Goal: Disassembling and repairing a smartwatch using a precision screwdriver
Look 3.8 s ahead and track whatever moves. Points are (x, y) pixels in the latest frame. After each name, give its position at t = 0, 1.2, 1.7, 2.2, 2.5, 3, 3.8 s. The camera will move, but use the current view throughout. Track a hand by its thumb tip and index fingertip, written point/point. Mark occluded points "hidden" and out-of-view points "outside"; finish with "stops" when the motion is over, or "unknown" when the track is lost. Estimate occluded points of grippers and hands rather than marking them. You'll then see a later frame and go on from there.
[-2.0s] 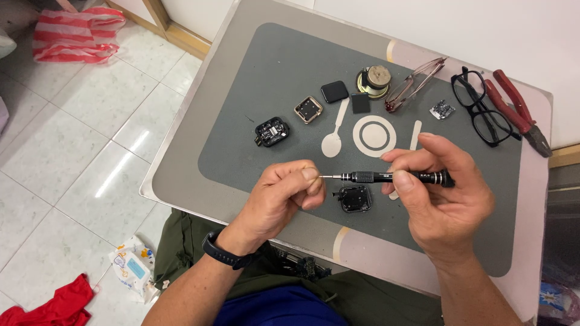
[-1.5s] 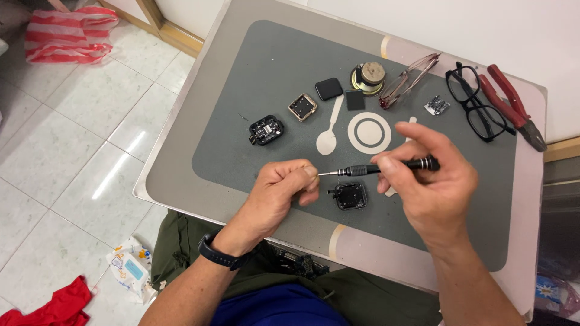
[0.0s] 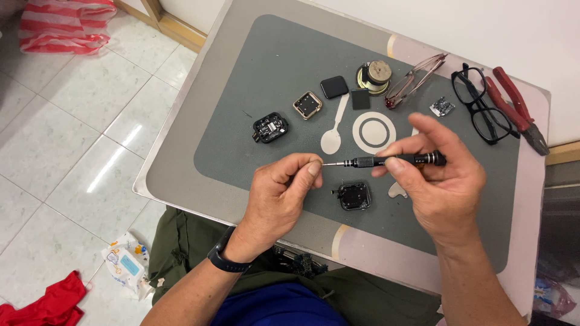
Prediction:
black precision screwdriver: (381, 161) (373, 165) (373, 168) (373, 165) (369, 163) (371, 162) (365, 165)
left hand: (316, 165)/(321, 181) (308, 156)/(313, 176) (308, 155)/(311, 176) (308, 158)/(312, 173) (307, 156)/(313, 174) (310, 157)/(314, 178) (303, 156)/(309, 175)
right hand: (390, 161)/(412, 116) (390, 164)/(389, 165) (391, 166)/(390, 170) (377, 171)/(387, 156) (382, 156)/(381, 171) (382, 155)/(383, 171) (380, 158)/(375, 155)

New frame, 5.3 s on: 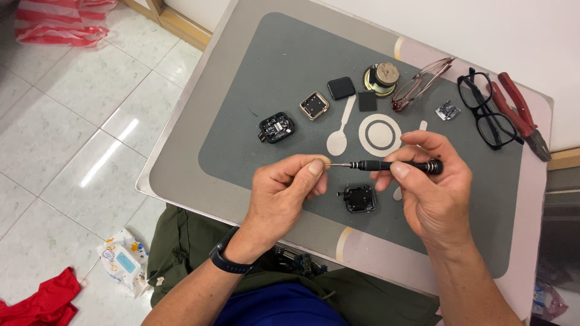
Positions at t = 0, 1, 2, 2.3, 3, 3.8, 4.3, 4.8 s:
black precision screwdriver: (382, 166) (393, 152) (402, 152) (395, 165) (383, 188) (381, 197) stops
black smartwatch body with exposed circuit board: (276, 128) (276, 128) (297, 175) stops
left hand: (318, 164)/(331, 167) (250, 151)/(250, 146) (301, 190)/(293, 161) (301, 183)/(295, 155) (304, 188)/(294, 158) (302, 187)/(295, 155) (302, 187)/(297, 161) (300, 186)/(292, 159)
right hand: (398, 165)/(403, 141) (412, 150)/(406, 151) (415, 146)/(420, 127) (410, 161)/(425, 131) (401, 180)/(430, 158) (394, 193)/(425, 173) (404, 193)/(434, 179) (399, 193)/(427, 177)

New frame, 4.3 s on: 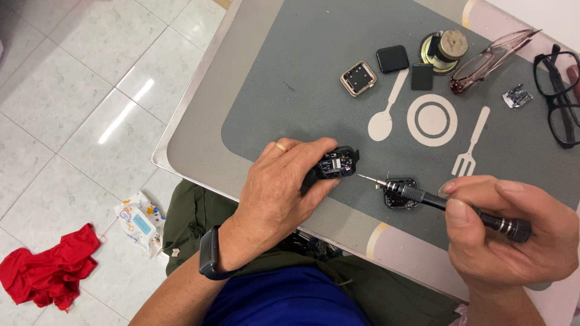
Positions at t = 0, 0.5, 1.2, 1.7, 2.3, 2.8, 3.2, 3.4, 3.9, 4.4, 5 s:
black precision screwdriver: (438, 202) (434, 203) (432, 204) (434, 199) (441, 186) (438, 173) (464, 169) (479, 168) (466, 174) (480, 178) (436, 205)
black smartwatch body with exposed circuit board: (336, 163) (335, 163) (337, 165) (335, 165) (334, 165) (335, 166) (326, 144) (337, 161) (337, 158) (335, 160) (327, 172)
left hand: (336, 176)/(335, 147) (335, 175)/(331, 144) (335, 179)/(334, 144) (332, 175)/(332, 145) (331, 176)/(331, 147) (337, 179)/(327, 146) (318, 162)/(336, 149) (321, 161)/(360, 167) (314, 157)/(361, 165) (313, 157)/(361, 167) (327, 185)/(322, 155)
right hand: (464, 197)/(513, 187) (457, 197)/(503, 184) (453, 198)/(496, 188) (457, 191)/(498, 172) (474, 170)/(500, 146) (466, 151)/(475, 132) (502, 156)/(520, 133) (524, 161)/(545, 136) (511, 166)/(538, 143) (526, 174)/(563, 153) (472, 202)/(509, 177)

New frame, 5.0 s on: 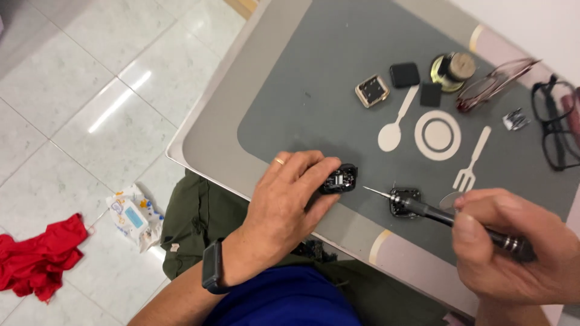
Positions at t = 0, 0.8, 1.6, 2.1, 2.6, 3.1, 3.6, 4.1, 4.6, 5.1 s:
black precision screwdriver: (443, 217) (391, 202) (379, 196) (364, 189) (365, 192) (362, 192) (375, 193) (378, 194) (374, 190) (383, 181)
left hand: (336, 191)/(335, 162) (332, 191)/(338, 155) (332, 189)/(336, 154) (331, 189)/(336, 155) (330, 190)/(333, 152) (328, 189)/(335, 152) (330, 188)/(336, 152) (328, 187)/(334, 150) (328, 188)/(332, 149) (325, 179)/(339, 152)
right hand: (476, 216)/(515, 195) (412, 194)/(411, 193) (394, 193)/(394, 190) (375, 199)/(377, 182) (371, 206)/(367, 178) (364, 197)/(366, 179) (374, 196)/(371, 171) (371, 203)/(376, 171) (371, 195)/(368, 173) (367, 175)/(381, 153)

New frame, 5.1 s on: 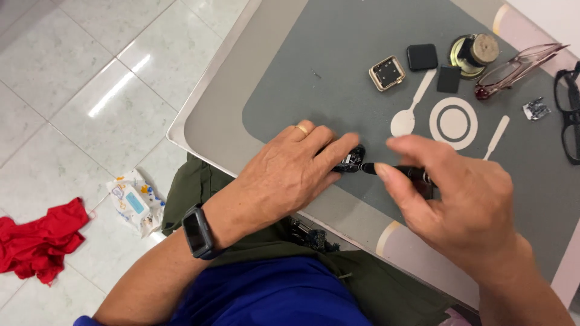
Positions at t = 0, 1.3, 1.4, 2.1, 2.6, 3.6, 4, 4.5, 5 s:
black precision screwdriver: (401, 171) (394, 165) (389, 163) (378, 164) (381, 165) (391, 163) (372, 163) (383, 161) (370, 160)
right hand: (383, 165)/(400, 141) (385, 170)/(380, 145) (398, 163)/(378, 148) (383, 165)/(376, 158) (378, 168)/(376, 154) (380, 166)/(376, 132) (369, 166)/(369, 148) (392, 165)/(374, 139) (394, 164)/(367, 144)

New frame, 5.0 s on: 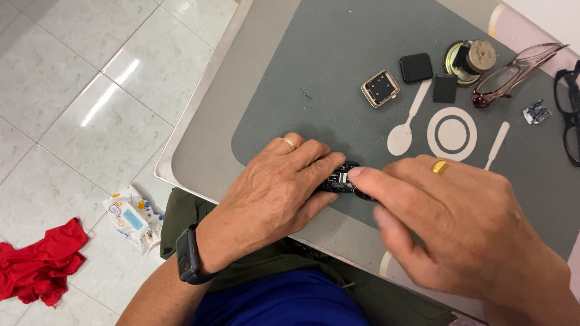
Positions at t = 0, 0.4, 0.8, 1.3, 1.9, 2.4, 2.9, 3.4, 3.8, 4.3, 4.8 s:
black precision screwdriver: (365, 195) (368, 194) (365, 196) (365, 196) (367, 197) (364, 194) (355, 193) (363, 193) (380, 199) (377, 198) (374, 198)
right hand: (390, 198)/(361, 178) (388, 196)/(362, 175) (372, 196)/(364, 183) (368, 205)/(361, 184) (361, 206)/(368, 188) (361, 199)/(370, 184) (364, 194)/(360, 183) (358, 193)/(366, 186) (356, 209)/(367, 169) (386, 199)/(352, 184) (351, 209)/(360, 172)

